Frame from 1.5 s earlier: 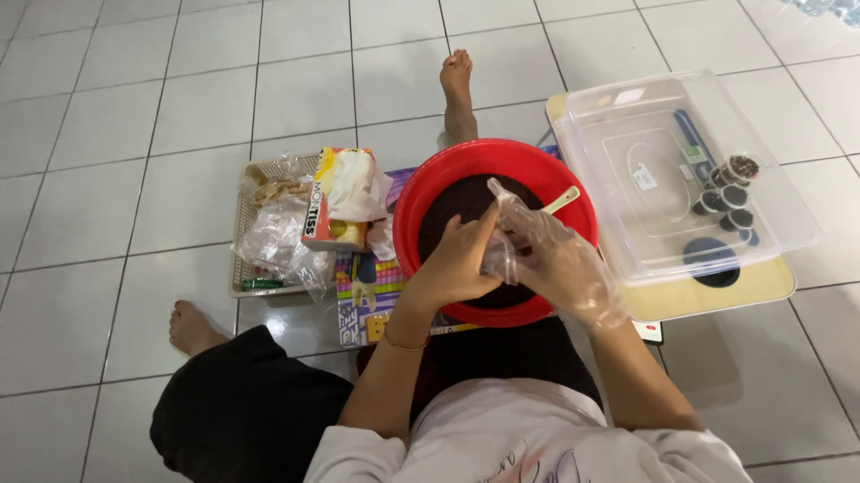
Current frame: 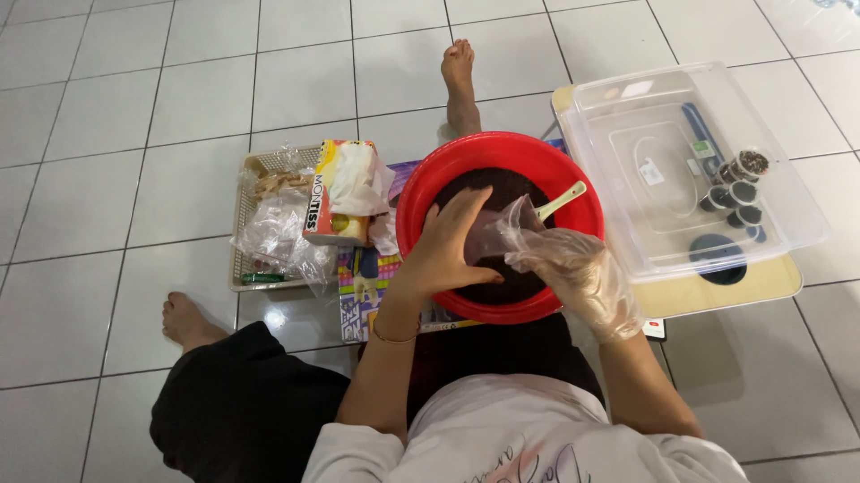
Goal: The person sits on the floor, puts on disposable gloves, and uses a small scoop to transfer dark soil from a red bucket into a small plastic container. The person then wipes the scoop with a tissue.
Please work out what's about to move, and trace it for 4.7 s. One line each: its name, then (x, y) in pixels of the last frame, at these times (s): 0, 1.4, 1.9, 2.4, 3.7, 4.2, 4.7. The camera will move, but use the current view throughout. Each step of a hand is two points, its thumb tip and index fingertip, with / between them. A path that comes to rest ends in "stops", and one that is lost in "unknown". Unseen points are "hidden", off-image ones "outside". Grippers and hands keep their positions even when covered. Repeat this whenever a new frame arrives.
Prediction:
pale green plastic spoon: (560, 201) (545, 220) (557, 203) (534, 226) (532, 208) (540, 194) (536, 214)
small clear plastic container: (489, 239) (441, 202) (452, 203) (466, 212) stops
left hand: (501, 281)/(495, 191) (476, 223)/(436, 162) (483, 227)/(445, 162) (496, 240)/(465, 171) stops
right hand: (516, 262)/(515, 253) (549, 229)/(535, 200) (581, 217)/(563, 205) (535, 233)/(528, 216) (539, 215)/(532, 201) (552, 216)/(545, 202) (546, 218)/(535, 206)

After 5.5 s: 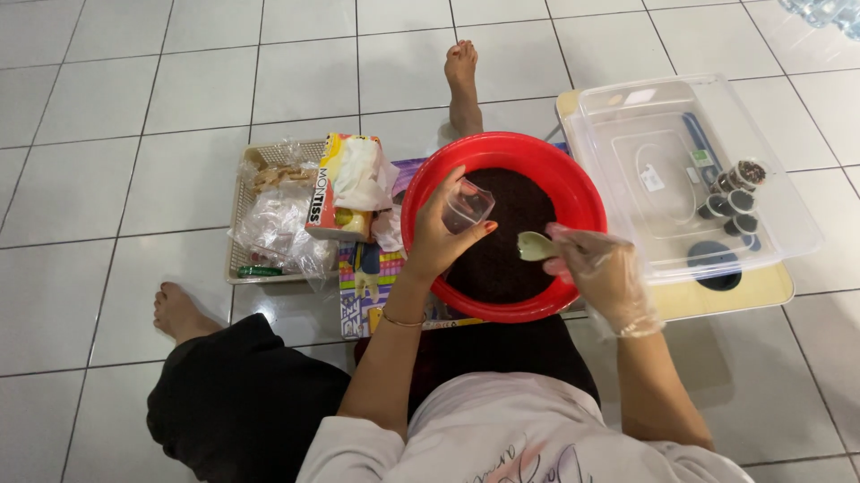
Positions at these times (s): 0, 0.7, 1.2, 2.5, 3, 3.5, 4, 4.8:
pale green plastic spoon: (548, 248) (545, 201) (530, 232) (545, 206) (563, 223) (551, 228) (548, 195) (540, 195)
left hand: (498, 228)/(466, 169) (501, 238)/(472, 172) (498, 237)/(463, 169) (503, 238)/(467, 168) (498, 224)/(467, 172) (505, 233)/(467, 164) (499, 233)/(464, 176) (504, 242)/(476, 189)
right hand: (547, 244)/(547, 239) (557, 222)/(554, 212) (532, 231)/(527, 224) (551, 213)/(553, 203) (567, 231)/(568, 225) (555, 223)/(553, 218) (554, 214)/(553, 203) (550, 204)/(554, 195)

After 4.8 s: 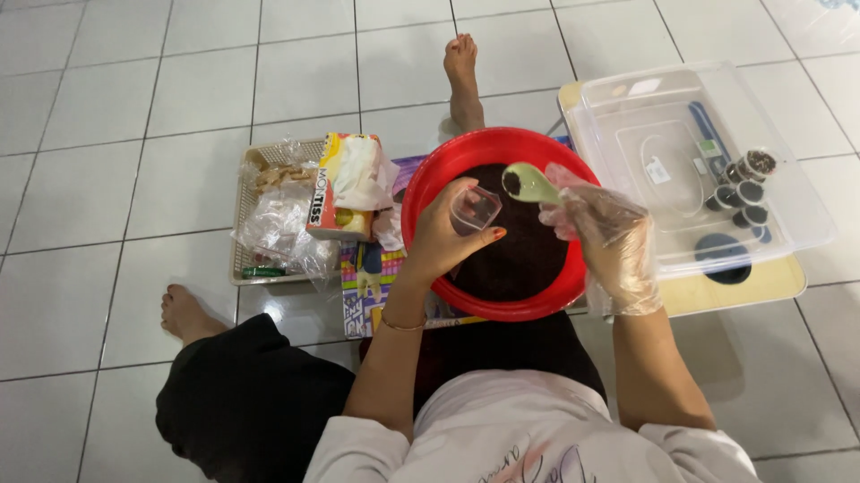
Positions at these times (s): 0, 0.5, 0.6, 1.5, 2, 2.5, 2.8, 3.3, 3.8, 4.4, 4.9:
pale green plastic spoon: (542, 189) (532, 190) (521, 203) (549, 190) (543, 201) (556, 195) (550, 218) (552, 211) (564, 226) (547, 233) (559, 199)
right hand: (552, 198)/(556, 189) (535, 200)/(534, 191) (520, 211)/(523, 202) (552, 198)/(551, 195) (558, 193)/(558, 187) (566, 205)/(566, 198) (561, 219)/(552, 219) (564, 207)/(564, 203) (571, 232)/(571, 226) (553, 228)/(549, 221) (570, 212)/(570, 208)

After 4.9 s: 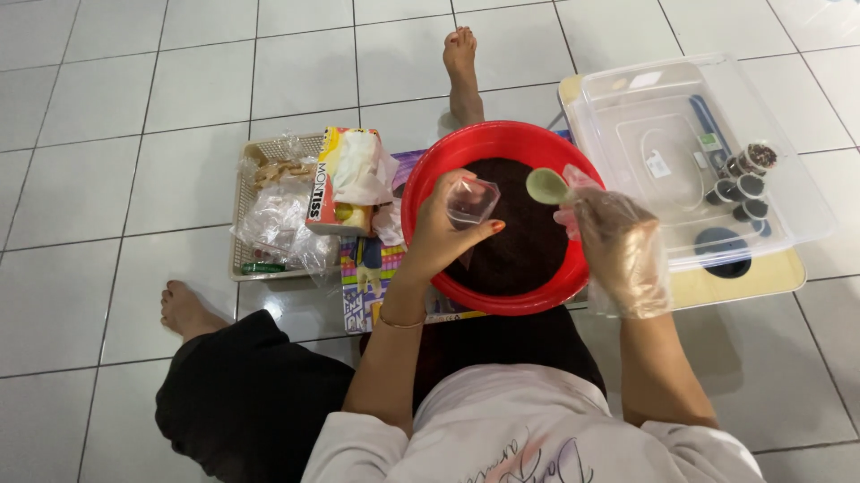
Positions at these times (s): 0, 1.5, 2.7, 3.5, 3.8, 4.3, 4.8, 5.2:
pale green plastic spoon: (556, 192) (520, 190) (539, 197) (543, 226) (527, 220) (540, 179) (510, 218) (546, 185)
left hand: (506, 230)/(475, 176) (503, 232)/(472, 176) (509, 226)/(474, 176) (504, 222)/(467, 172) (509, 234)/(473, 175) (508, 230)/(471, 172) (500, 223)/(460, 161) (503, 223)/(466, 171)
right hand: (568, 205)/(568, 201) (522, 192)/(520, 180) (537, 197)/(541, 188) (552, 219)/(545, 212) (524, 212)/(526, 206) (554, 194)/(561, 186) (515, 223)/(513, 213) (552, 188)/(556, 179)

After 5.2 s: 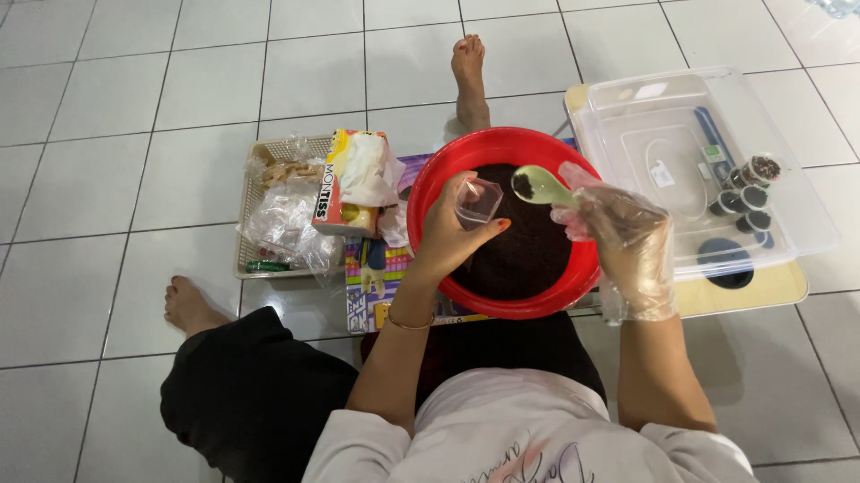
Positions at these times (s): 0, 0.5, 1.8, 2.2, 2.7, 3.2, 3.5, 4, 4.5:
pale green plastic spoon: (552, 190) (533, 198) (529, 167) (525, 183) (479, 169) (499, 165) (495, 170) (489, 178) (466, 243)
small clear plastic container: (477, 201) (476, 201) (457, 197) (449, 195) (446, 192) (444, 190) (441, 189) (438, 188) (425, 186)
left hand: (508, 228)/(473, 175) (503, 222)/(476, 179) (487, 218)/(456, 170) (480, 210)/(448, 171) (479, 209)/(448, 169) (478, 208)/(444, 166) (475, 204)/(440, 159) (474, 203)/(438, 159) (462, 198)/(427, 157)
right hand: (559, 194)/(563, 185) (538, 210)/(536, 200) (522, 174)/(528, 183) (537, 193)/(547, 200) (534, 210)/(501, 171) (514, 178)/(515, 175) (472, 202)/(477, 211) (507, 186)/(494, 179) (480, 249)/(485, 249)

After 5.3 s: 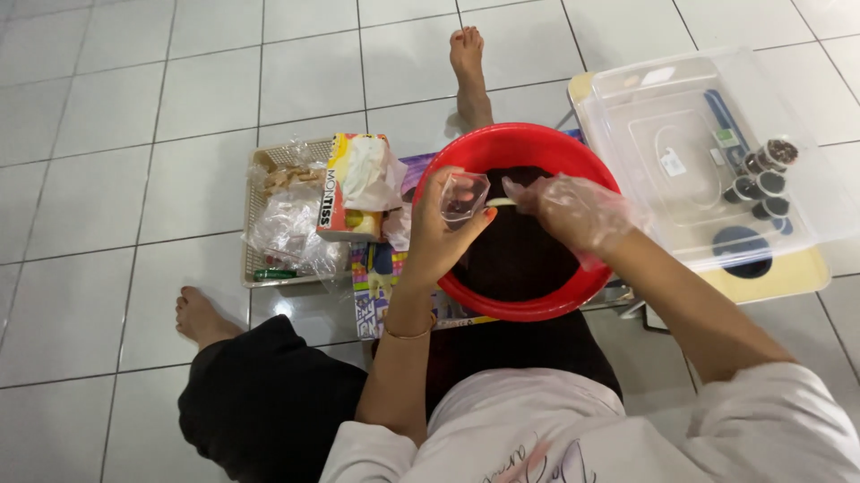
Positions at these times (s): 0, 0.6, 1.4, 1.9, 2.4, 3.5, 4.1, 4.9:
pale green plastic spoon: (504, 203) (559, 186) (507, 193) (584, 265) (559, 238) (568, 243) stops
small clear plastic container: (464, 197) (475, 198) (467, 197) (461, 201) (498, 193) (448, 137) (377, 127) (394, 135)
crumpled white tissue: (396, 228) (396, 228) (396, 228) (396, 228) (396, 228) hidden (505, 166) (485, 122)
left hand: (497, 213)/(463, 172) (506, 213)/(473, 173) (497, 210)/(464, 172) (491, 213)/(464, 177) (530, 207)/(497, 165) (482, 161)/(451, 111) (415, 137)/(382, 96) (431, 146)/(393, 102)
right hand: (513, 207)/(516, 209) (555, 204)/(558, 193) (543, 210)/(520, 196) (615, 277)/(577, 257) (572, 253)/(549, 229) (415, 309)/(406, 299) (502, 154)/(497, 147) (499, 139)/(492, 137)

